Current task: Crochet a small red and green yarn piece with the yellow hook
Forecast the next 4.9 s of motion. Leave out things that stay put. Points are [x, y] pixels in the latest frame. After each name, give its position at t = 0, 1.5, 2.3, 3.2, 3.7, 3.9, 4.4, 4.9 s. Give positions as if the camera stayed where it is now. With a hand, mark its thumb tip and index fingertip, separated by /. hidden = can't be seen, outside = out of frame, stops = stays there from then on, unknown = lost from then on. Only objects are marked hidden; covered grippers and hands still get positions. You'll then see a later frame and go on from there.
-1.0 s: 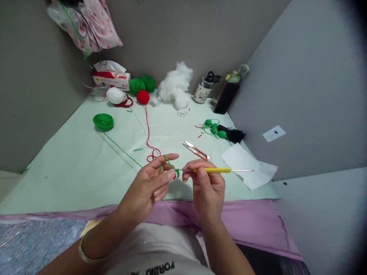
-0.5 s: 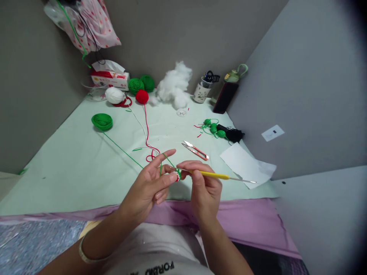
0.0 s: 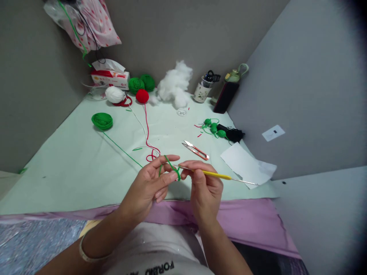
yellow crochet hook: [217, 175] [217, 186] [220, 180] [221, 175] [212, 165] [219, 174] [219, 173] [222, 174]
small red and green crochet piece: [177, 176] [180, 177] [174, 174] [173, 168] [178, 174] [173, 174] [174, 170] [172, 168]
left hand: [183, 172]/[179, 159] [183, 179]/[174, 148] [181, 176]/[174, 151] [177, 166]/[178, 155] [180, 170]/[180, 157] [177, 171]/[177, 156] [177, 169]/[176, 153] [177, 165]/[177, 155]
right hand: [195, 168]/[188, 168] [190, 176]/[180, 176] [196, 176]/[186, 172] [199, 169]/[191, 168] [201, 164]/[191, 168] [198, 170]/[188, 170] [197, 169]/[189, 169] [197, 169]/[190, 167]

